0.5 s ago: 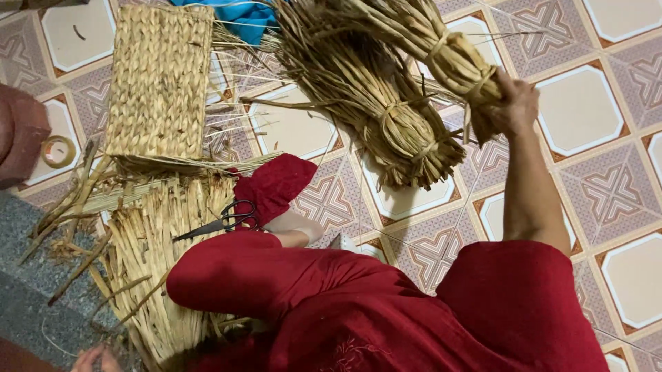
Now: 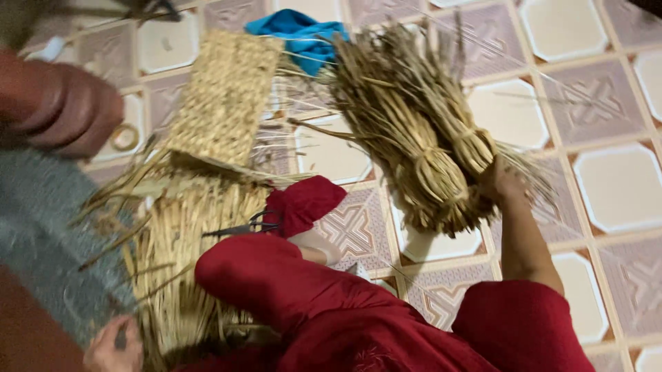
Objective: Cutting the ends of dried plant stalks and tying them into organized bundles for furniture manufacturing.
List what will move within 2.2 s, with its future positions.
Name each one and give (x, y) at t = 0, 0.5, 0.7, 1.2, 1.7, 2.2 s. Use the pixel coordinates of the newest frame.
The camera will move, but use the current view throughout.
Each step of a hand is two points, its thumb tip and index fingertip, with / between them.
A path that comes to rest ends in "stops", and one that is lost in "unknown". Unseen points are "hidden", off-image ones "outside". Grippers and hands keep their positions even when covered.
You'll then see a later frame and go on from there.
tied bundle of dried stalks: (443, 109) (431, 86) (416, 73) stops
black-handled scissors: (248, 227) (248, 227) (248, 227) (261, 215) (278, 200) (281, 208)
left hand: (132, 324)/(125, 319) (124, 331)/(124, 325) (173, 317)/(177, 312) (220, 275)/(192, 252) (230, 263)/(208, 258) (181, 262)/(181, 255)
right hand: (474, 189)/(500, 155) (421, 136)/(425, 127) (344, 123)/(340, 113) (245, 231)/(245, 223) (276, 221)/(265, 209) (277, 223)/(267, 208)

